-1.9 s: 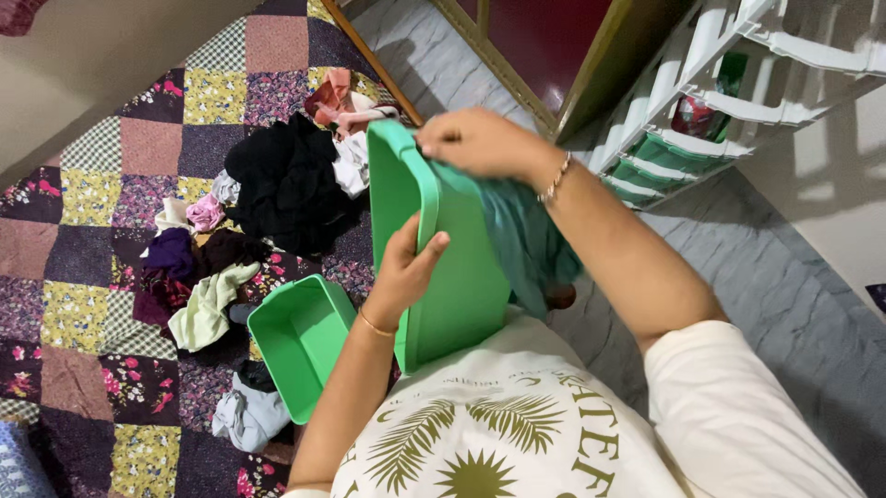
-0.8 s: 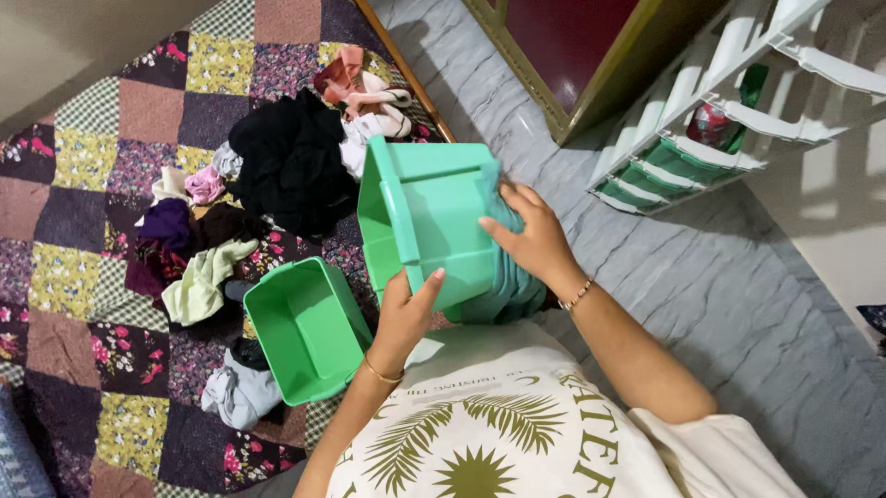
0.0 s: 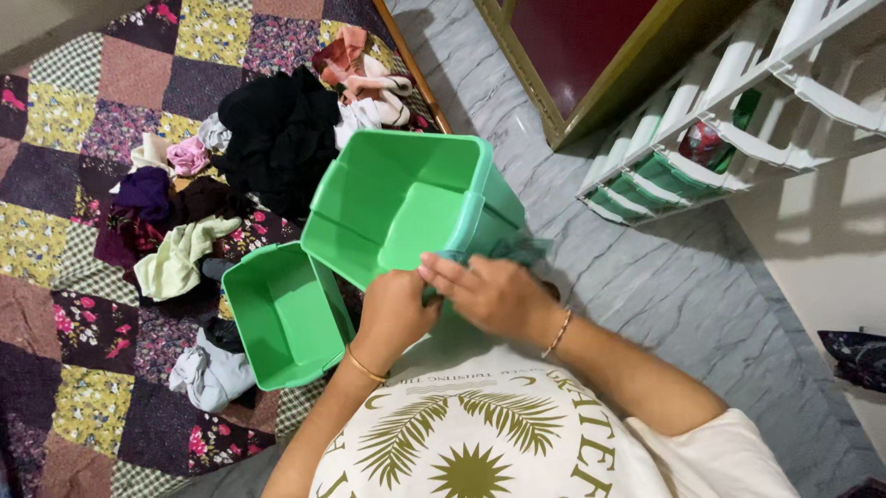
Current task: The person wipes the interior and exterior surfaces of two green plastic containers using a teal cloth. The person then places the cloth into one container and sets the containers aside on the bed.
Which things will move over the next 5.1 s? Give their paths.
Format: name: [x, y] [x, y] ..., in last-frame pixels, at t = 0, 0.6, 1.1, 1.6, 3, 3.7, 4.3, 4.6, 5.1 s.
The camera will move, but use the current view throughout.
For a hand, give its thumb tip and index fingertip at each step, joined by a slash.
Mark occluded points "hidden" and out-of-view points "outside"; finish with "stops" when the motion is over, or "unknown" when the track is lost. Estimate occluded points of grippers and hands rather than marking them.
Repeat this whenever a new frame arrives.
green plastic container: [413, 214] [403, 232] [431, 225] [438, 250] [384, 269] [406, 283] [418, 277] [423, 278] [425, 280]
teal cloth: [496, 263] [510, 258] [479, 276] [477, 322] [363, 257] [422, 281] [421, 288] [426, 304] [409, 323]
left hand: [441, 293]/[425, 295] [439, 311]/[418, 307] [381, 241]/[339, 214] [388, 284]/[362, 261] [342, 329]/[324, 312] [332, 295]/[312, 278] [331, 286]/[327, 279] [327, 283]/[334, 277] [325, 289]/[335, 283]
right hand: [461, 293]/[426, 269] [512, 219]/[492, 196] [462, 288]/[465, 264] [482, 318]/[463, 299] [418, 262]/[404, 233] [417, 306]/[402, 287] [369, 315]/[361, 296] [397, 340]/[392, 328] [375, 338]/[374, 312]

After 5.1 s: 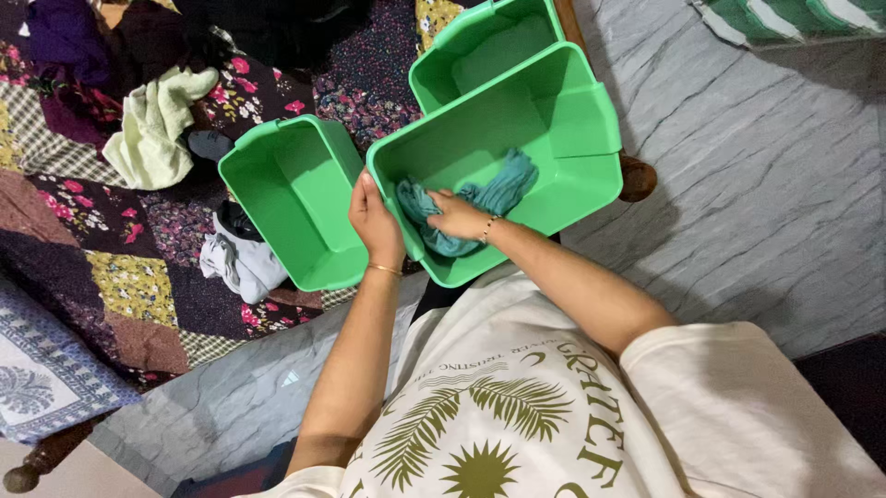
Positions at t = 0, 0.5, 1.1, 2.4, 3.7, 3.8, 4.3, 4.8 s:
green plastic container: [496, 163] [513, 166] [510, 192] [488, 207] [492, 224] [483, 224] [501, 223] [507, 210]
teal cloth: [464, 202] [434, 169] [537, 114] [391, 201] [474, 186] [463, 201] [482, 206] [501, 171]
left hand: [366, 178]/[375, 163] [384, 191]/[387, 173] [405, 203]/[398, 187] [351, 180]/[372, 158] [393, 179]/[394, 166] [398, 178]/[397, 165] [397, 188]/[397, 172] [375, 210]/[370, 197]
right hand: [424, 221]/[420, 185] [424, 185]/[418, 177] [527, 103]/[577, 90] [400, 247]/[404, 195] [480, 168]/[487, 152] [463, 176]/[460, 153] [480, 154]/[497, 131] [454, 168]/[451, 151]

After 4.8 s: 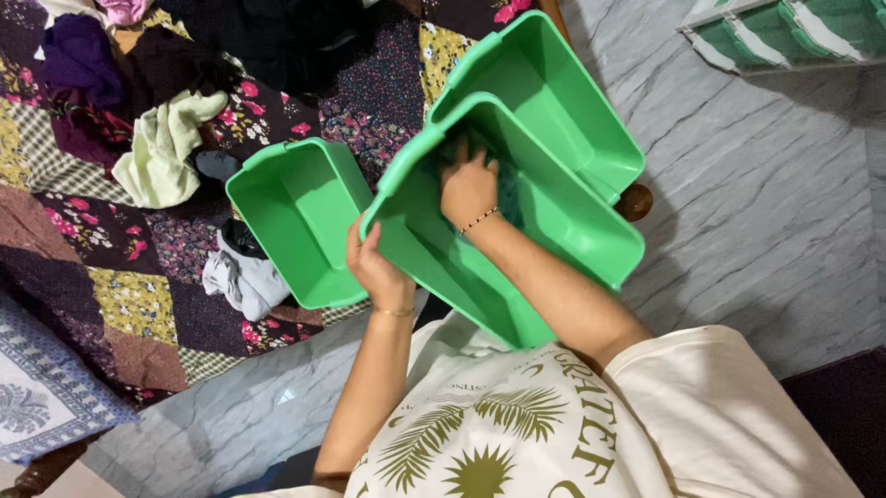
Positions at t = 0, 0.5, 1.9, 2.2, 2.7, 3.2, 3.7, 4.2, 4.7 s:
green plastic container: [501, 224] [528, 197] [554, 194] [524, 212] [398, 177] [244, 280] [297, 238] [241, 247] [241, 247]
green plastic container: [547, 100] [547, 100] [547, 100] [547, 100] [547, 100] [547, 100] [547, 100] [547, 100] [527, 144]
teal cloth: [496, 187] [517, 180] [393, 172] [504, 137] [603, 81] [514, 86] [530, 103] [606, 123] [696, 187]
left hand: [376, 223]/[370, 210] [417, 256]/[410, 256] [417, 213]/[415, 189] [421, 208]/[403, 196] [315, 254]/[285, 229] [210, 359]/[179, 345] [304, 313]/[290, 316] [432, 250]/[425, 237] [561, 243]/[569, 214]
right hand: [451, 184]/[449, 168] [451, 190]/[440, 183] [431, 223]/[397, 201] [550, 141]/[539, 108] [685, 102]/[683, 33] [581, 91]/[570, 41] [580, 112]/[571, 46] [657, 146]/[661, 74] [773, 222]/[773, 151]

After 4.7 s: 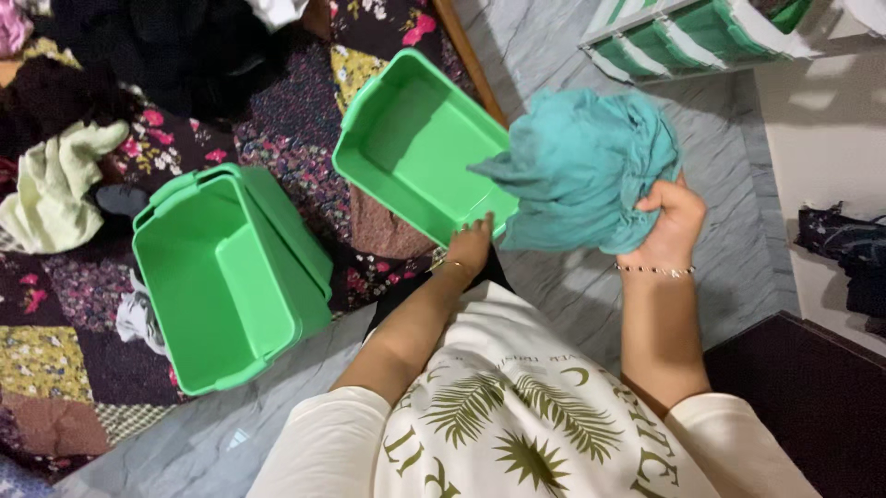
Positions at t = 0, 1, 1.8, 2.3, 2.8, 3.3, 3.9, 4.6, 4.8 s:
green plastic container: [426, 149] [382, 177] [361, 180] [360, 156] [365, 162] [365, 163] [376, 171] [367, 211] [371, 211]
teal cloth: [584, 172] [471, 125] [366, 100] [385, 172] [399, 181] [401, 181] [413, 192] [395, 175] [378, 163]
left hand: [487, 242]/[489, 212] [326, 199]/[327, 172] [301, 184]/[308, 192] [305, 176]/[314, 185] [301, 178]/[308, 169] [308, 178]/[315, 168] [318, 184]/[331, 192] [317, 207]/[314, 209] [301, 185]/[318, 188]
right hand: [651, 194]/[640, 131] [506, 134]/[505, 92] [359, 109]/[366, 76] [392, 244]/[372, 214] [368, 263]/[342, 239] [374, 269]/[348, 251] [386, 274]/[362, 257] [349, 146]/[339, 126] [351, 225]/[333, 203]

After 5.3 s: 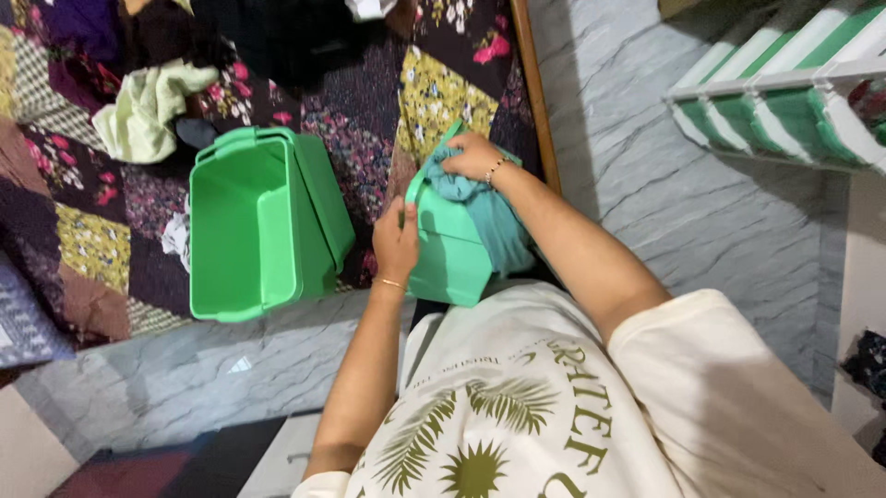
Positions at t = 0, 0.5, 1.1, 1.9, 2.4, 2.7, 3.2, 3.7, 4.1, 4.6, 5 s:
green plastic container: [454, 228] [433, 234] [431, 250] [425, 242] [455, 280] [438, 296] [450, 358] [440, 322] [405, 336] [402, 264] [451, 216]
teal cloth: [482, 208] [484, 211] [466, 223] [479, 226] [537, 191] [587, 250] [533, 202] [506, 339] [559, 241] [451, 297] [513, 218]
left hand: [413, 205]/[407, 220] [399, 215]/[388, 226] [391, 231]/[372, 255] [418, 232]/[393, 259] [373, 329]/[401, 331] [400, 355]/[405, 361] [369, 418]/[403, 413] [408, 363]/[411, 382] [233, 364]/[280, 353] [420, 305]/[401, 259] [411, 232]/[411, 214]
right hand: [445, 166]/[447, 150] [448, 181]/[458, 157] [436, 222]/[437, 207] [442, 279]/[437, 248] [539, 154]/[546, 128] [579, 295]/[591, 257] [520, 206]/[528, 171] [462, 423]/[473, 380] [548, 268]/[574, 214] [455, 307]/[485, 277] [505, 224]/[573, 186]

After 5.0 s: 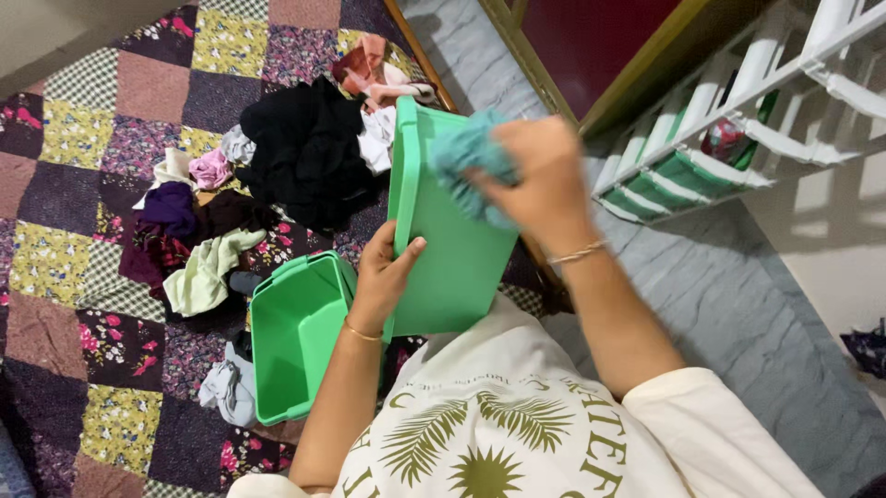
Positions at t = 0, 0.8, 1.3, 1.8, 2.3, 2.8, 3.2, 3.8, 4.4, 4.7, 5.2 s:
green plastic container: [446, 224] [423, 177] [421, 211] [437, 222] [427, 215] [428, 230] [425, 224] [434, 223] [424, 217] [418, 217] [401, 213]
teal cloth: [473, 166] [455, 235] [458, 237] [446, 245] [450, 262] [468, 263] [454, 250] [474, 248] [471, 224] [500, 243] [513, 239]
left hand: [421, 241]/[419, 231] [424, 262]/[413, 258] [436, 232]/[424, 229] [380, 214]/[414, 220] [409, 237]/[417, 254] [430, 253]/[428, 270] [404, 252]/[408, 271] [412, 263]/[415, 275] [401, 261]/[414, 266] [384, 259]/[406, 264] [366, 259]/[381, 257]
right hand: [471, 172]/[497, 135] [460, 224]/[460, 175] [424, 207]/[429, 181] [428, 253]/[418, 226] [428, 239]/[427, 210] [442, 200]/[439, 173] [439, 213]/[442, 189] [452, 206]/[448, 187] [448, 262]/[424, 240] [490, 246]/[469, 226] [513, 229]/[496, 208]

